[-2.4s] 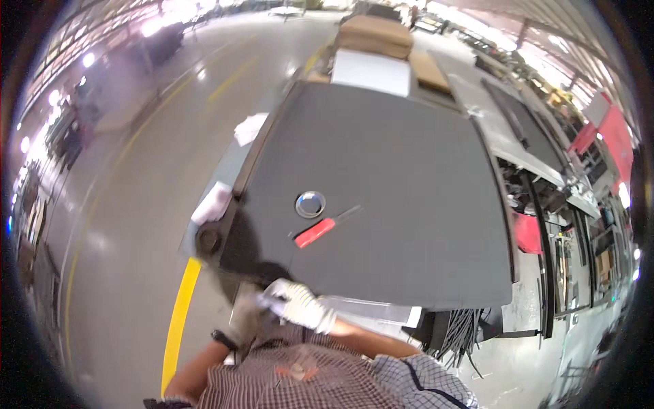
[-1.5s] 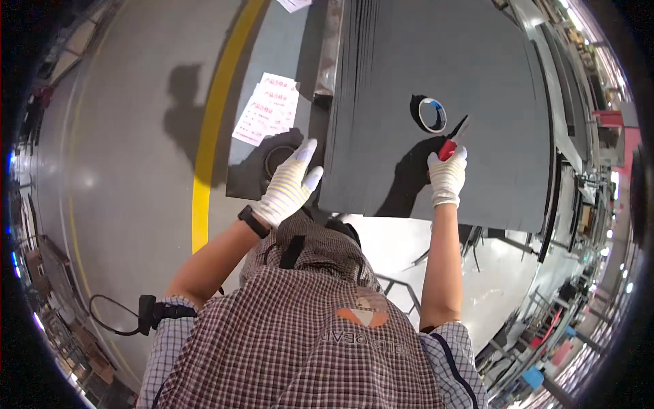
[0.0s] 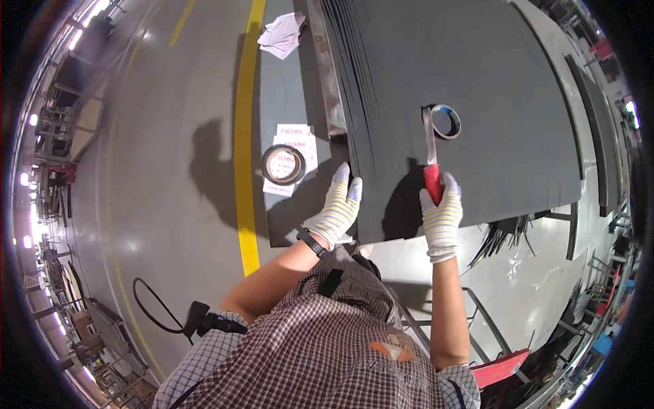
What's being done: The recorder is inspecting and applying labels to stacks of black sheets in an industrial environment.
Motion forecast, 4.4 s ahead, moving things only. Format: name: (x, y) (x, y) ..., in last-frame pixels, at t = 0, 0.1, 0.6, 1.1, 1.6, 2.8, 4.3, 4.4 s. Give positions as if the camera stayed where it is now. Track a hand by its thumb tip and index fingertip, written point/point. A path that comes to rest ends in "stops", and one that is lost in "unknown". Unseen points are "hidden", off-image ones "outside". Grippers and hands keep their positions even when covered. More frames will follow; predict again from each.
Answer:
long metal bar: (326, 66) (326, 66) (324, 61) (312, 52) stops
slab of slit black foam strips: (363, 112) (363, 112) (363, 112) (358, 112) (361, 101) (359, 80) (365, 92) (368, 95)
left hand: (358, 183)/(346, 165) (355, 177)/(344, 161) (344, 126)/(340, 130) (356, 192)/(345, 184) (345, 142)/(340, 145) (345, 98)/(349, 106) (327, 71)/(335, 76) (327, 71)/(335, 75)
right hand: (424, 194)/(442, 176) (414, 190)/(438, 164) (354, 218)/(381, 182) (356, 216)/(377, 181) (347, 219)/(376, 180) (355, 221)/(383, 186) (349, 209)/(378, 173) (347, 204)/(377, 166)

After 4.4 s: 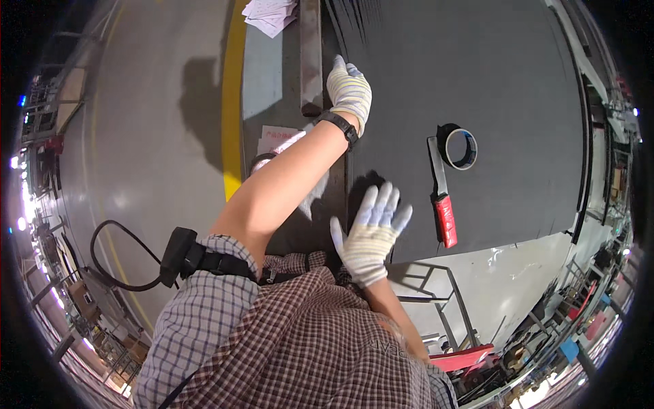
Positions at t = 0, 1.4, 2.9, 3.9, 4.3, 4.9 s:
red-handled knife: (442, 199) (443, 188) (358, 266) (357, 269) stops
slab of slit black foam strips: (378, 97) (355, 237) stops
left hand: (330, 55)/(340, 58) (363, 208)/(374, 164) (376, 206)/(388, 169) (395, 231)/(413, 193) (392, 230)/(413, 195) unknown
right hand: (339, 221)/(377, 187) (442, 225)/(462, 213) (357, 296)/(365, 271) (349, 274)/(360, 274) stops

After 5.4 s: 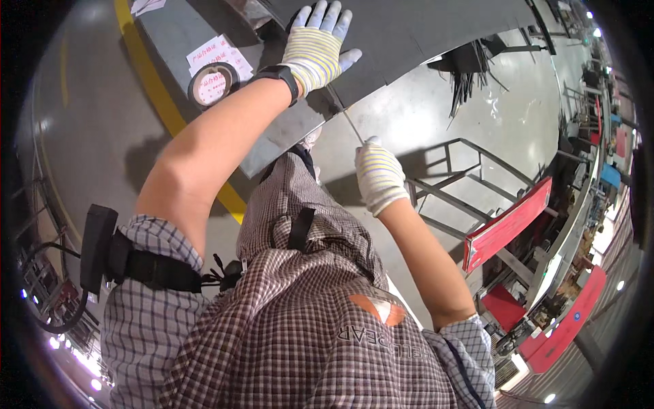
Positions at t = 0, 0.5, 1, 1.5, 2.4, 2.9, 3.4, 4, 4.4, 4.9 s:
red-handled knife: (360, 139) (359, 137) (351, 133) (339, 109) outside stops
slab of slit black foam strips: (308, 21) (308, 21) (308, 21) (308, 21) (308, 21) (313, 5) (329, 5) (336, 35) (344, 52) (346, 53)
left hand: (355, 50)/(350, 11) (360, 47)/(355, 8) (349, 48)/(345, 9) (360, 50)/(364, 11) (307, 92)/(297, 83) (328, 94)/(326, 100) (322, 90)/(320, 100) (355, 142)/(338, 123) (351, 126)/(343, 119) (350, 124)/(348, 125)
right hand: (363, 150)/(372, 150) (361, 149)/(366, 150) (359, 151)/(360, 145) (349, 125)/(349, 123) (393, 90)/(390, 90) (361, 83)/(358, 91) (364, 68)/(356, 77) (366, 120)/(377, 101) (367, 127)/(357, 122) (373, 124)/(366, 118)

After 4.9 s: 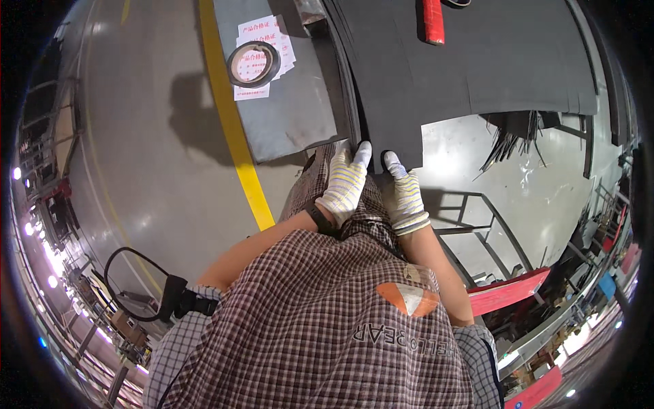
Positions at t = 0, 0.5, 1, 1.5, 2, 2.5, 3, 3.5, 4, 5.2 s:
bundle of thin black strips: (349, 87) (349, 90) (342, 91) (354, 86) (357, 99) (344, 104) (345, 91) (333, 92) (351, 207) (616, 131)
slab of slit black foam strips: (383, 77) (386, 80) (386, 82) (387, 79) (390, 83) (348, 9) stops
left hand: (368, 146)/(367, 146) (366, 148)/(360, 150) (354, 148)/(353, 151) (371, 150)/(365, 145) (373, 186)/(366, 181) (348, 213)/(341, 192) (382, 157)/(385, 156) (388, 130)/(374, 120) (367, 108)/(365, 109) (275, 109)/(293, 103)
right hand: (389, 154)/(386, 146) (390, 156)/(391, 146) (393, 153)/(386, 144) (383, 155)/(383, 143) (384, 154)/(383, 148) (341, 176)/(345, 171) (331, 181)/(329, 175) (332, 183)/(334, 171) (371, 338)/(372, 338) unknown

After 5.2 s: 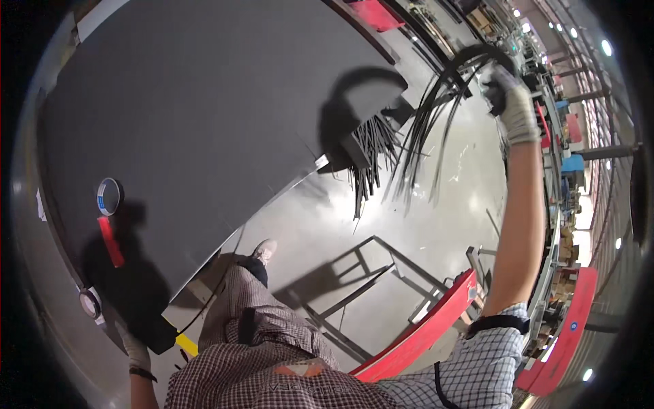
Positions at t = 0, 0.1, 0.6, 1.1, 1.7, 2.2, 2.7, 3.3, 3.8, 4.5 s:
bundle of thin black strips: (445, 82) (448, 16) hidden hidden hidden hidden hidden hidden hidden hidden
slab of slit black foam strips: (87, 256) (87, 256) (87, 256) (87, 256) (87, 256) (87, 256) (87, 256) (87, 256) (87, 256) (120, 300)
single long black strip: hidden hidden hidden hidden (160, 314) (69, 321) (84, 225) (66, 215) stops
left hand: (116, 322)/(127, 308) (119, 326)/(129, 312) (125, 325)/(137, 315) (140, 342)/(148, 326) (149, 318)/(154, 313) (46, 307)/(49, 300) unknown
right hand: (489, 77)/(484, 82) (499, 60)/(494, 64) (345, 271)/(343, 263) (199, 357)/(188, 348) (159, 329)/(130, 305) (160, 331)/(134, 303) (160, 335)/(146, 310) (165, 338)/(145, 313) (188, 325)/(195, 312) (175, 333)/(185, 321)

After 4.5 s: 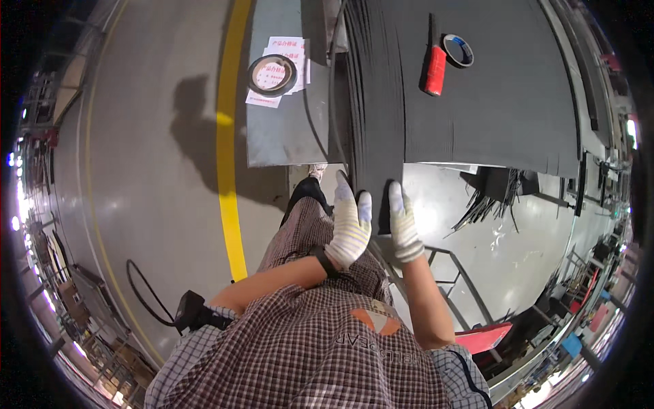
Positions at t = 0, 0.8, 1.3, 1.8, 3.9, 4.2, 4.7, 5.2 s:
slab of slit black foam strips: (376, 107) (363, 58) (368, 69) (370, 114) (378, 135) (379, 140) (381, 154) (380, 156)
left hand: (365, 204)/(346, 181) (328, 55)/(313, 48) (369, 220)/(349, 196) (367, 217)/(344, 193) (351, 190)/(347, 176) (363, 186)/(360, 176) (357, 191)/(350, 180) (340, 201)/(349, 176)
right hand: (393, 186)/(381, 185) (389, 199)/(380, 194) (395, 202)/(383, 197) (408, 196)/(389, 187) (403, 182)/(395, 176) (377, 233)/(387, 212) (340, 249)/(356, 206) (343, 249)/(361, 208)

